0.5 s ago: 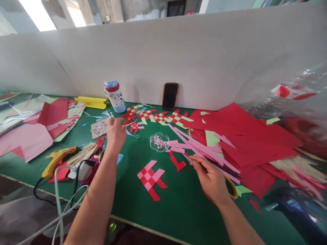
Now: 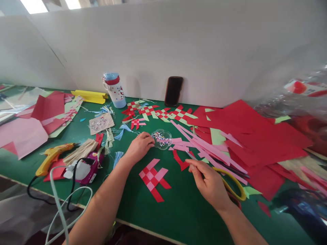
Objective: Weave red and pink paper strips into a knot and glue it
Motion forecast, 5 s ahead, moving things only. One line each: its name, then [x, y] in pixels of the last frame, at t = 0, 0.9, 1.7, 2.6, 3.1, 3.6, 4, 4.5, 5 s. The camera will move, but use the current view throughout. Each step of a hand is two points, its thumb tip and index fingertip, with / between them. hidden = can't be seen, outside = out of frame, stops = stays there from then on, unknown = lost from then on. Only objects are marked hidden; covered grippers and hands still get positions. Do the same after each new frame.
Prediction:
red and pink woven paper knot: [153, 179] [158, 180] [165, 181] [174, 182] stops
small googly eye: hidden hidden hidden hidden hidden hidden hidden [160, 136] [160, 145]
left hand: [152, 143]/[154, 144] [157, 184]/[160, 169] [167, 179]/[162, 166] [161, 153]/[165, 155] [149, 146]/[151, 146] [149, 146]/[151, 146] [149, 145]/[151, 147] [151, 145]/[153, 142] [165, 149]/[166, 151]
right hand: [194, 166]/[187, 161] [196, 161]/[191, 156] [163, 134]/[162, 137] [164, 130]/[166, 134] [162, 138]/[159, 140] [159, 140]/[161, 144] [158, 142]/[160, 138] [163, 136]/[163, 139] [163, 145]/[161, 148]

